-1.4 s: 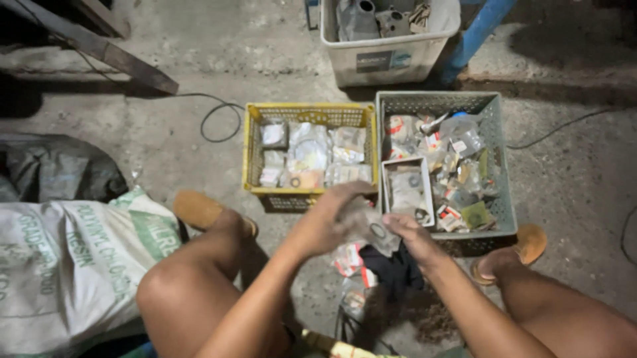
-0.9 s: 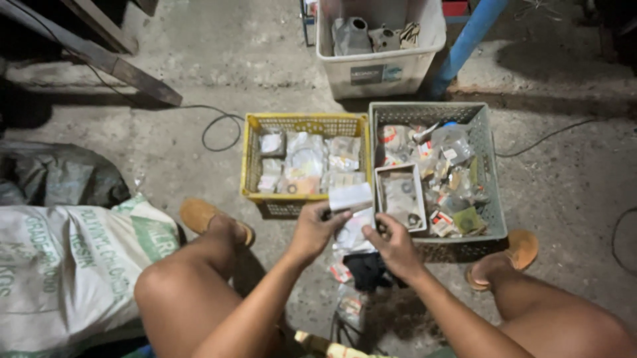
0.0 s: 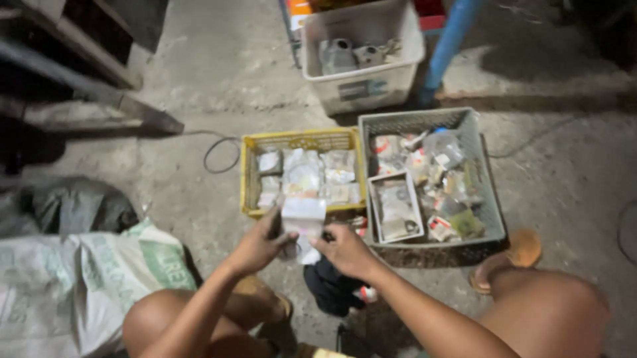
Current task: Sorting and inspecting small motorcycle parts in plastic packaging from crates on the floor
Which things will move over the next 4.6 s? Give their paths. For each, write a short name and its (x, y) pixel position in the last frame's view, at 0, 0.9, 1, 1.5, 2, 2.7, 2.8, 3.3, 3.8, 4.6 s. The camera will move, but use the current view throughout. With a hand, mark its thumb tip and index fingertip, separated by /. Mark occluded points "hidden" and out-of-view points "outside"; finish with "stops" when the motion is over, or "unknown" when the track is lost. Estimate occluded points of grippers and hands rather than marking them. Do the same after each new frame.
small clear parts packet with white label: (303, 225) (272, 196) (273, 195) (273, 195) (270, 195) (261, 194) stops
black cloth rag: (333, 285) (289, 230) (294, 234) (296, 239) (285, 224) (361, 276) (361, 278) (363, 277) (380, 246) (376, 256)
clear plastic bag with dark ring: (396, 210) (396, 210) (396, 210) (396, 210) (396, 210) (396, 210) (396, 210) (396, 210) (384, 201) (384, 206)
left hand: (304, 234)/(288, 204) (255, 200)/(254, 199) (251, 194)/(253, 194) (266, 203)/(269, 198) (273, 205)/(276, 203) (352, 256)/(358, 259) (353, 258)/(361, 260) (366, 245)/(363, 246) (378, 203)/(372, 204) (367, 229)/(367, 223)
right hand: (314, 241)/(318, 245) (278, 204)/(283, 207) (281, 206)/(286, 207) (284, 209)/(288, 214) (290, 191)/(290, 198) (374, 249)/(365, 254) (373, 251)/(366, 253) (382, 253)/(390, 243) (386, 214)/(398, 199) (397, 211)/(397, 210)

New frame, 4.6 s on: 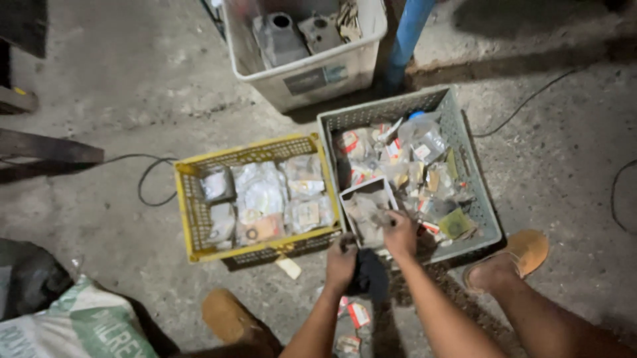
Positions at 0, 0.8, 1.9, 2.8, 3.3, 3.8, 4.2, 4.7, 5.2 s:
black cloth rag: (368, 275) (375, 313) (368, 301) (346, 314) (389, 296) (368, 302) (377, 337) outside (362, 325)
clear plastic bag with dark ring: (369, 215) (368, 252) (375, 254) (357, 265) (357, 293) (344, 298) (353, 288) (358, 289) (338, 312)
left hand: (353, 246)/(353, 236) (359, 262)/(361, 267) (345, 295)/(362, 281) (318, 282)/(339, 271) (334, 296)/(361, 286) (331, 302)/(359, 303) (336, 312)/(357, 278) (331, 290)/(346, 260) (356, 303)/(368, 283)
right hand: (384, 218)/(385, 215) (399, 255)/(402, 267) (365, 304)/(381, 274) (342, 326)/(355, 300) (387, 272)/(399, 249) (369, 300)/(379, 274) (372, 284)/(365, 291) (347, 307)/(363, 327) (357, 323)/(363, 290)

